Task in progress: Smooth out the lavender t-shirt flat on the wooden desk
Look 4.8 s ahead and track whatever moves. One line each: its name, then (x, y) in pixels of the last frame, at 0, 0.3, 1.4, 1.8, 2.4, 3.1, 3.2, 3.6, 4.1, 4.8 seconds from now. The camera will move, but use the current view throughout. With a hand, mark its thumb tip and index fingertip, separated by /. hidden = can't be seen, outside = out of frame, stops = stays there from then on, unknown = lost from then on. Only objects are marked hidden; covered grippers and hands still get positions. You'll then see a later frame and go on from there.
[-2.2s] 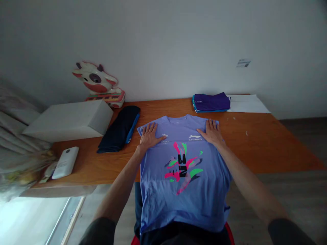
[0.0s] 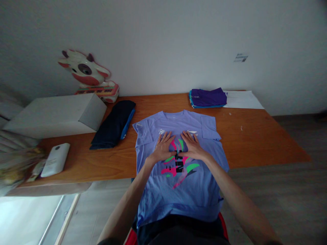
left hand: (175, 153)/(175, 136) (177, 153)/(175, 135) (175, 156)/(175, 137) (176, 158)/(176, 136) (177, 159)/(176, 136) (176, 159)/(176, 136) (175, 158)/(176, 136) (176, 161)/(176, 136) (178, 164)/(176, 136) (140, 183)/(142, 182)
right hand: (180, 154)/(181, 134) (180, 154)/(181, 134) (180, 155)/(180, 134) (181, 157)/(180, 134) (180, 158)/(180, 135) (182, 158)/(180, 135) (183, 157)/(180, 135) (181, 160)/(180, 135) (181, 165)/(179, 137) (214, 185)/(213, 186)

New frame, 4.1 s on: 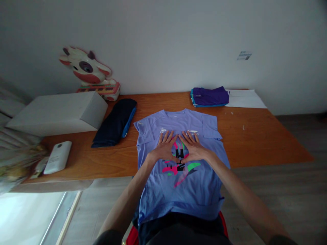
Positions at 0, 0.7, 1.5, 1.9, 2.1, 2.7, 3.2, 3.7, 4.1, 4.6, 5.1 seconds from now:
left hand: (180, 162)/(178, 135) (142, 181)/(144, 180) (146, 218)/(147, 214) (138, 221)/(139, 221) (137, 224)/(140, 221) (136, 223)/(138, 216) (141, 219)/(141, 214) (138, 222)/(140, 214) (138, 225)/(138, 215) (139, 225)/(139, 216) (140, 220)/(137, 218)
right hand: (182, 164)/(180, 136) (215, 184)/(214, 185) (224, 215)/(222, 213) (235, 213)/(237, 213) (241, 212)/(244, 210) (233, 217)/(232, 217) (222, 214)/(221, 209) (227, 212)/(225, 209) (240, 209)/(236, 205) (237, 209)/(238, 207) (235, 218)/(238, 217)

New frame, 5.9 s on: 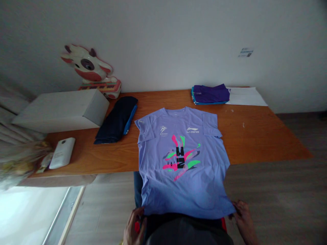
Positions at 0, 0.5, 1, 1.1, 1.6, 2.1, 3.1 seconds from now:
left hand: (145, 216)/(144, 208) (148, 212)/(148, 206) (144, 210)/(146, 207) (142, 210)/(145, 207) (149, 210)/(149, 207) (146, 208)/(147, 209) (139, 208)/(137, 207)
right hand: (233, 208)/(232, 210) (230, 208)/(227, 208) (233, 204)/(228, 197) (233, 205)/(228, 198) (228, 201)/(226, 202) (234, 198)/(230, 200) (231, 215)/(230, 210)

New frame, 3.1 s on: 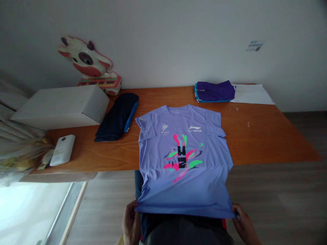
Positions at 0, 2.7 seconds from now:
left hand: (140, 207)/(138, 206) (139, 229)/(141, 216)
right hand: (232, 215)/(231, 210) (246, 217)/(240, 215)

